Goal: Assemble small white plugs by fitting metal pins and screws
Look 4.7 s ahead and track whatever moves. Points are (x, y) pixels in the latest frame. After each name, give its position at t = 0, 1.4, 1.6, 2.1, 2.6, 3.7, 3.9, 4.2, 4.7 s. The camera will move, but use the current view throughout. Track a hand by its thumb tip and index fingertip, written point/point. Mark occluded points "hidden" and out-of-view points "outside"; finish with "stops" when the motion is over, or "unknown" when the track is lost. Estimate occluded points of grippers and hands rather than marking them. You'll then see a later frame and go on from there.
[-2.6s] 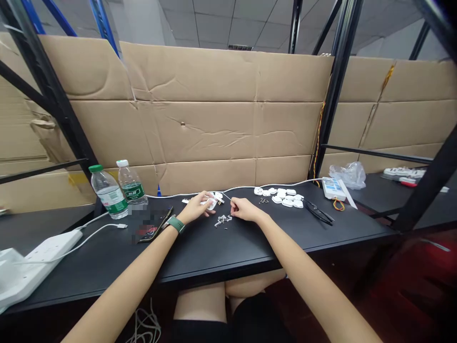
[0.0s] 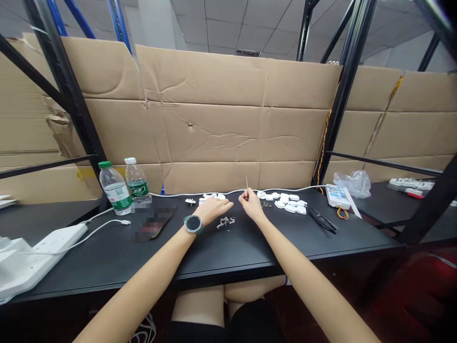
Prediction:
red-handled screwdriver: (248, 191) (244, 191) (244, 192) (245, 191) (247, 191) (237, 196) (237, 197) (234, 197) (231, 199)
left hand: (220, 207)/(230, 209) (231, 206)/(229, 199) (233, 208)/(231, 199) (233, 209)/(231, 199) (234, 209)/(232, 198) (234, 206)/(234, 202) (234, 205)/(234, 202) stops
right hand: (241, 198)/(246, 198) (234, 200)/(244, 199) (233, 201)/(244, 199) (233, 198)/(244, 198) (235, 194)/(246, 197) (234, 202)/(240, 203) (233, 202)/(240, 203) (233, 203)/(238, 204) (232, 204)/(235, 207)

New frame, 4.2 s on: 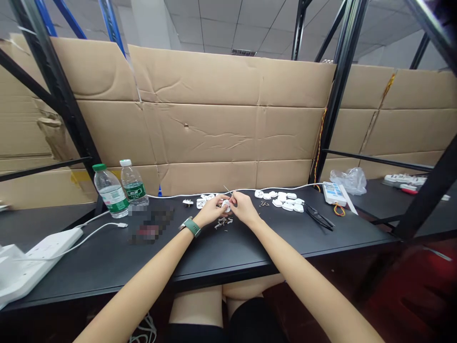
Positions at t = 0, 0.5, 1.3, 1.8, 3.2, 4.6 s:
left hand: (232, 205)/(232, 201) (231, 203)/(230, 204) (222, 197)/(221, 198) (225, 201)/(225, 200) (230, 205)/(229, 205) (228, 205)/(227, 204)
right hand: (231, 203)/(236, 204) (230, 204)/(233, 207) (235, 217)/(238, 213) (232, 206)/(240, 203) stops

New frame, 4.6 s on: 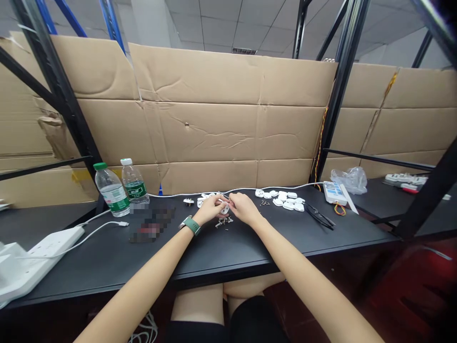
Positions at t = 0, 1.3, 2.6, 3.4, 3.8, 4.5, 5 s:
small white plug: (225, 210) (225, 209) (224, 207) (222, 205) (216, 202) stops
left hand: (229, 204)/(228, 203) (229, 205)/(228, 204) (229, 202)/(228, 202) (228, 202)/(226, 201) (221, 201)/(219, 199) stops
right hand: (230, 203)/(231, 206) (230, 204)/(231, 207) (232, 204)/(235, 205) (234, 202)/(235, 200) (238, 199)/(235, 195) (234, 194)/(235, 196) (235, 193)/(235, 195)

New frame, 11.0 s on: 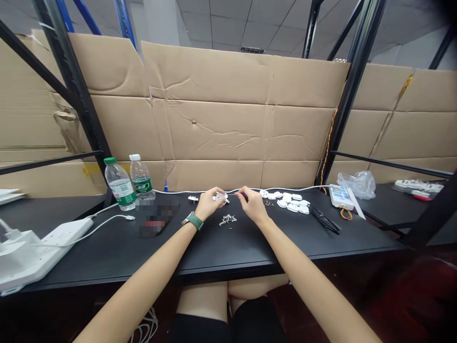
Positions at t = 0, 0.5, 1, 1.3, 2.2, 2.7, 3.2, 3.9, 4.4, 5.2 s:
red-handled screwdriver: (237, 194) (235, 196) (234, 197) (235, 197) (238, 195) (233, 206) (231, 210) (228, 210) (229, 204) (243, 190)
right hand: (237, 193)/(237, 197) (237, 197)/(237, 197) (236, 198)/(239, 205) (236, 200)/(236, 199) (237, 197)/(240, 204) (231, 220)/(237, 213) (232, 219)/(233, 217) (231, 219)/(229, 218) (230, 214)/(232, 213) (236, 198)/(243, 197)

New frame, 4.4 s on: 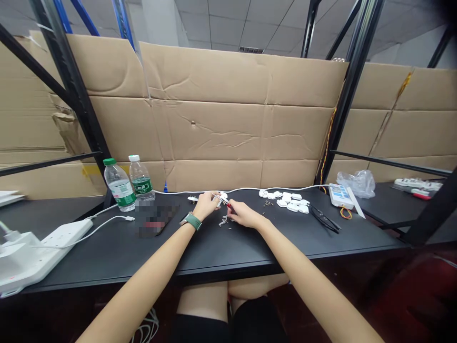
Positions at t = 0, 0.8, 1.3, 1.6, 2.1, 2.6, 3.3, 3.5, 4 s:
small white plug: (216, 198) (224, 201) (227, 202) (229, 203) (230, 204) stops
red-handled screwdriver: (228, 204) (243, 190) (241, 190) (240, 191) (239, 192) (237, 193) (235, 194) (234, 195) (233, 199)
left hand: (220, 197)/(222, 197) (229, 205)/(231, 195) unknown
right hand: (230, 214)/(231, 213) (236, 198)/(243, 197) (236, 199)/(244, 198) (235, 199)/(243, 199) (235, 198)/(241, 200) (235, 198)/(240, 200) (235, 199)/(239, 201) (234, 199)/(236, 201) (234, 201)/(235, 203)

